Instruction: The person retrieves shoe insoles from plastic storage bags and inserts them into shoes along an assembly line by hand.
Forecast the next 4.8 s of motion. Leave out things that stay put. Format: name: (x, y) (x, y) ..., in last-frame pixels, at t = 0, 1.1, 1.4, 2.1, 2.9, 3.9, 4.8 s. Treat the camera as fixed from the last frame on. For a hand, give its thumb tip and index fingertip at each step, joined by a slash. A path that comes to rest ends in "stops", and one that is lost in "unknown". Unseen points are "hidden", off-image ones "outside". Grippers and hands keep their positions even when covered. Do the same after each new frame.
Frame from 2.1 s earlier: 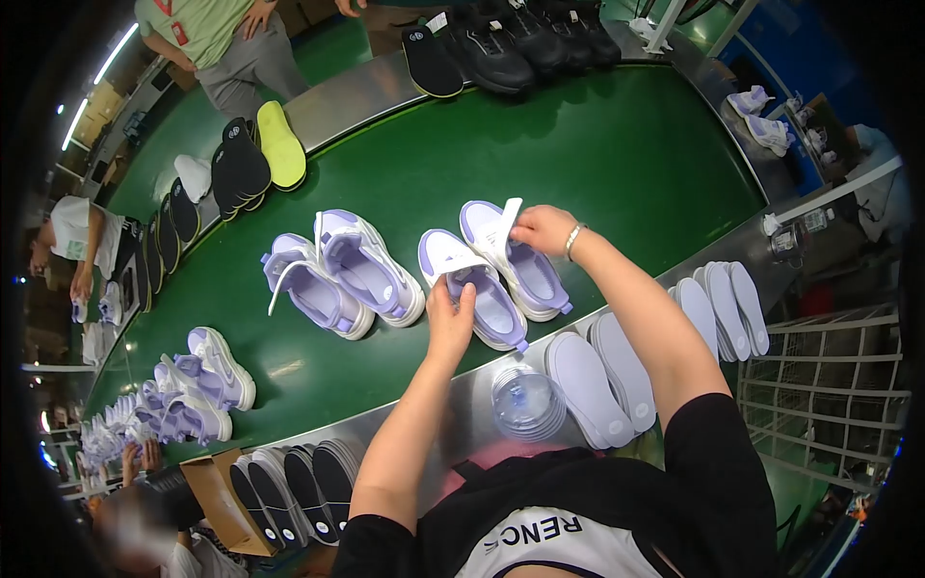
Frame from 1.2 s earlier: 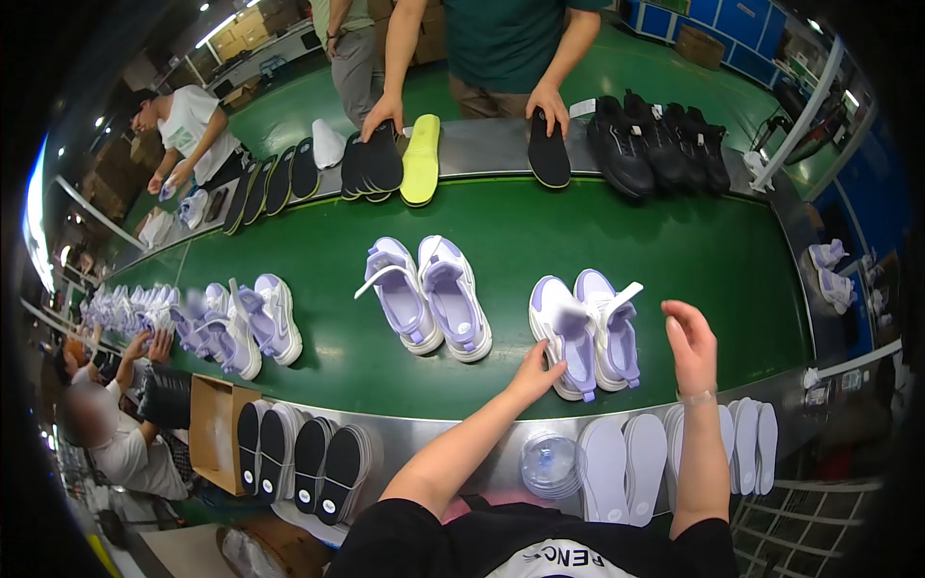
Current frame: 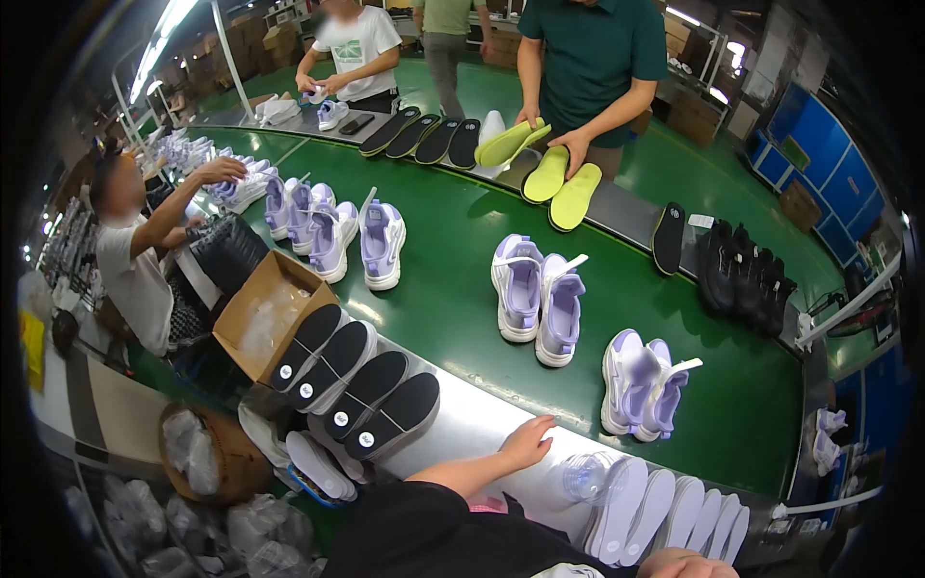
white and purple sneaker: (624, 381) (624, 381) (624, 381) (633, 350) hidden hidden hidden
left hand: (550, 440)/(554, 424) (489, 523)/(485, 510) (566, 529)/(558, 512) (636, 381)/(632, 371) outside outside outside

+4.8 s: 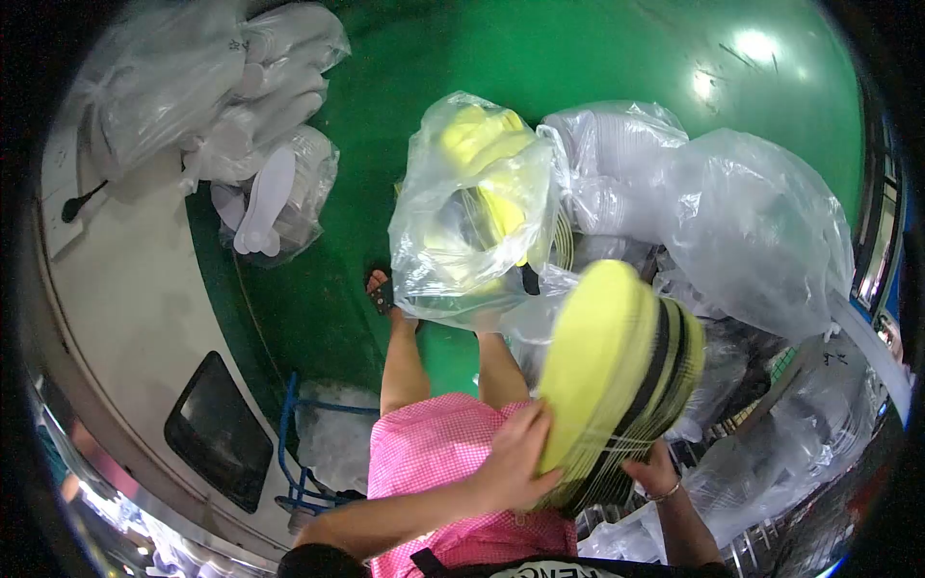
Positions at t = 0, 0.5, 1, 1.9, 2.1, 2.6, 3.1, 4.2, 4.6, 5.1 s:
clear plastic bag of yellow insoles: (474, 210) (474, 210) (454, 213) (401, 99) (413, 128) stops
tied bundle of yellow and black insoles: (614, 383) (634, 331) (617, 335) stops
clear plastic bag of yellow insoles: hidden hidden hidden (443, 208) (464, 206) (436, 216) (429, 225) (430, 231) (444, 225) (439, 231)
tied bundle of yellow and black insoles: hidden hidden hidden (435, 225) (453, 222) (441, 227) (426, 237) (419, 242) (432, 239) (433, 244)
tied bundle of yellow and black insoles: hidden hidden hidden (484, 180) (484, 180) (484, 180) (484, 180) (455, 193) stops
left hand: (560, 465)/(545, 403) (580, 388)/(599, 360) (373, 174)/(382, 166) (300, 133)/(295, 129) (412, 216)/(401, 201) (408, 202)/(391, 193) (396, 198)/(374, 202) (394, 195)/(382, 183) (404, 188)/(401, 173) (396, 198)/(382, 176)
right hand: (621, 463)/(627, 425) (641, 382)/(653, 373) (551, 255)/(563, 234) (488, 183)/(494, 170) (478, 254)/(487, 226) (458, 216)/(469, 188) (441, 253)/(447, 223) (447, 192)/(454, 152) (457, 188)/(460, 149) (452, 193)/(453, 155)

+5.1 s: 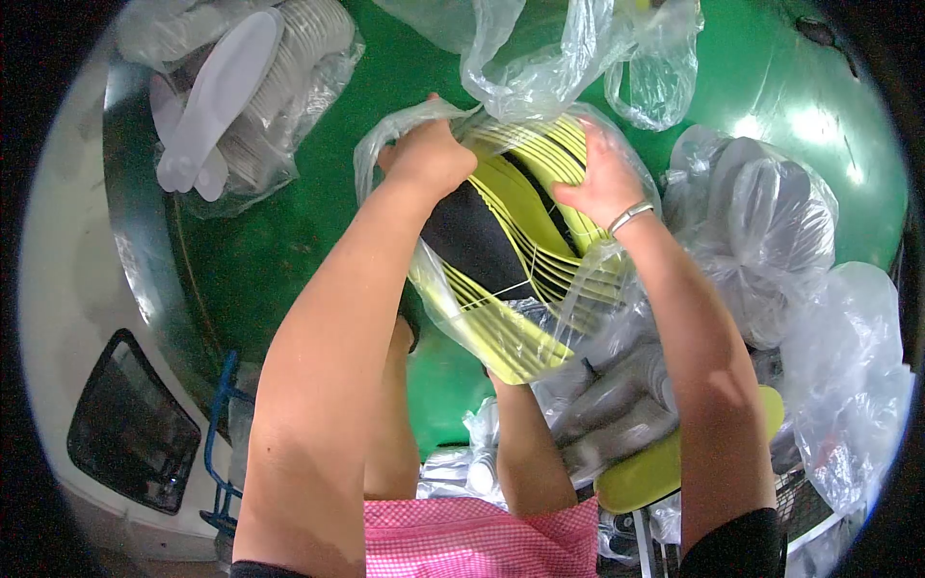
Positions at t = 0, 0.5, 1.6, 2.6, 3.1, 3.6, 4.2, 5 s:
clear plastic bag of yellow insoles: (509, 238) (507, 236) (484, 247) (477, 250) (501, 243) (496, 226) (523, 239) (521, 244)
tied bundle of yellow and black insoles: (494, 260) (482, 245) (488, 262) (481, 270) (485, 258) (475, 227) (498, 268) (502, 281)
tied bundle of yellow and black insoles: (564, 188) (588, 198) (588, 198) (588, 198) (574, 201) (565, 182) (580, 203) (593, 224)
left hand: (453, 156)/(435, 109) (458, 272)/(421, 226) (409, 315)/(396, 280) (461, 298)/(414, 283) (468, 293)/(441, 273) (575, 282)/(570, 231) (481, 145)/(480, 125) (492, 147)/(494, 136)
right hand: (559, 185)/(582, 121) (492, 296)/(538, 214) (515, 274)/(541, 241) (532, 238)/(532, 187) (555, 178)/(569, 113) (554, 199)/(591, 137) (578, 211)/(609, 147) (616, 235)/(618, 187)

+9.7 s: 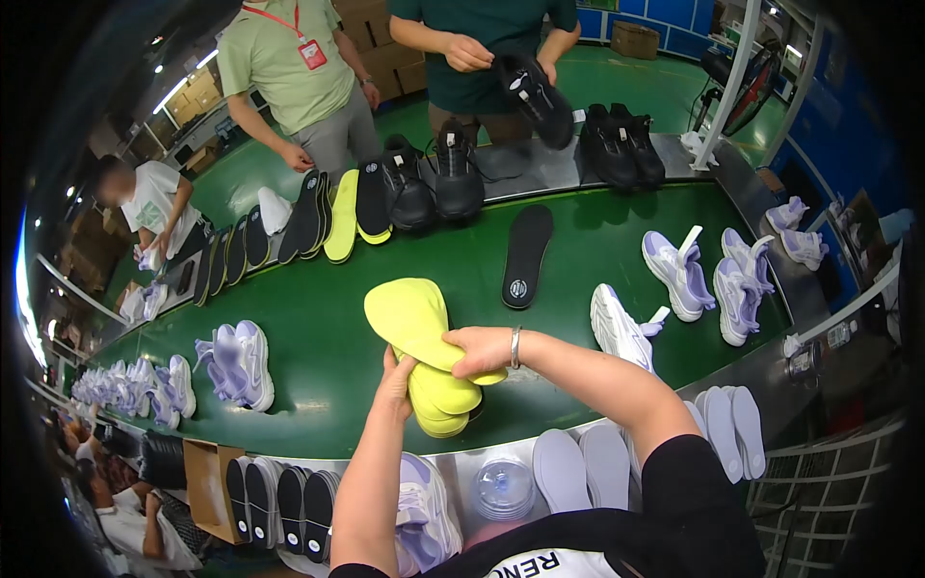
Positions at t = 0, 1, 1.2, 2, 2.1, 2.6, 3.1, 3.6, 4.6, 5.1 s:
tied bundle of yellow and black insoles: (431, 368) (392, 383) (410, 392) (464, 511) (466, 532) (431, 576) outside (355, 555) hidden hidden
black insole with yellow underside: (426, 329) (556, 273) (553, 265) (553, 265) (553, 265) (553, 265) (553, 265) (553, 265) (543, 284) (561, 273)
left hand: (419, 349)/(402, 338) (360, 401)/(388, 393) (380, 417)/(406, 403) (478, 566)/(483, 512) outside/(489, 530) outside/(437, 556) outside/(391, 557) (310, 572)/(334, 533) unknown
right hand: (457, 377)/(448, 356) (557, 290)/(566, 289) (531, 296)/(551, 276) (486, 576)/(529, 457) outside/(532, 473) outside/(499, 574) outside/(412, 559) outside/(406, 542) (529, 276)/(551, 246) (553, 268)/(570, 233)

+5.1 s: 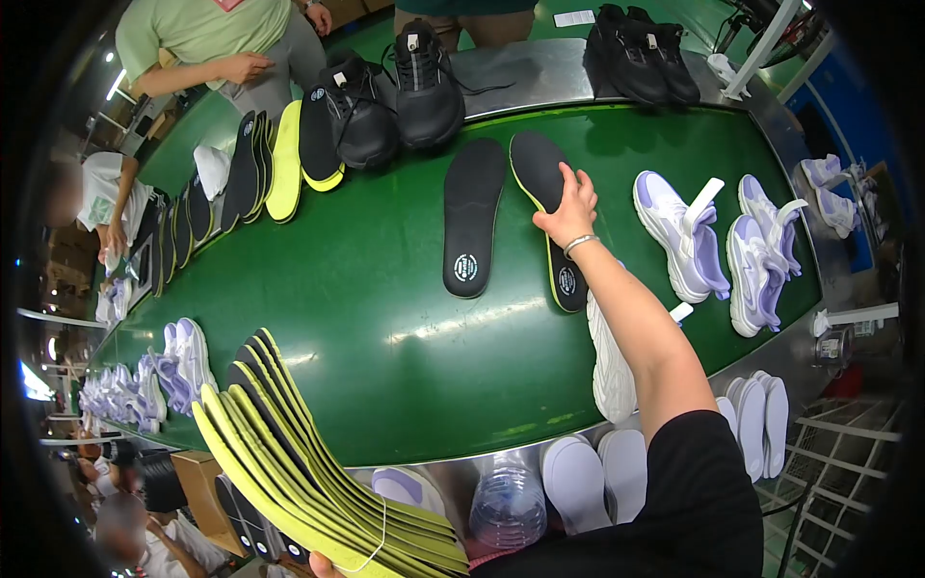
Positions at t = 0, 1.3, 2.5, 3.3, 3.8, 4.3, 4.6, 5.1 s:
white and purple sneaker: (355, 499) (355, 499) (355, 499) (355, 499) (355, 499) (371, 525) (362, 521) (344, 542)
white and purple sneaker: (613, 354) (613, 354) (613, 354) (613, 354) (613, 354) (613, 354) (561, 348) (578, 290)
clear plastic bag of yellow insoles: hidden hidden (620, 541) (629, 540) outside hidden hidden hidden
tied bundle of yellow and black insoles: hidden outside (629, 533) (605, 551) hidden hidden hidden hidden
black insole with yellow underside: (551, 217) (516, 250) stops
right hand: (539, 217)/(564, 166) outside (604, 550)/(620, 550) (578, 566)/(583, 563) outside (599, 460)/(619, 432) (573, 414)/(596, 390) (470, 284)/(509, 243)

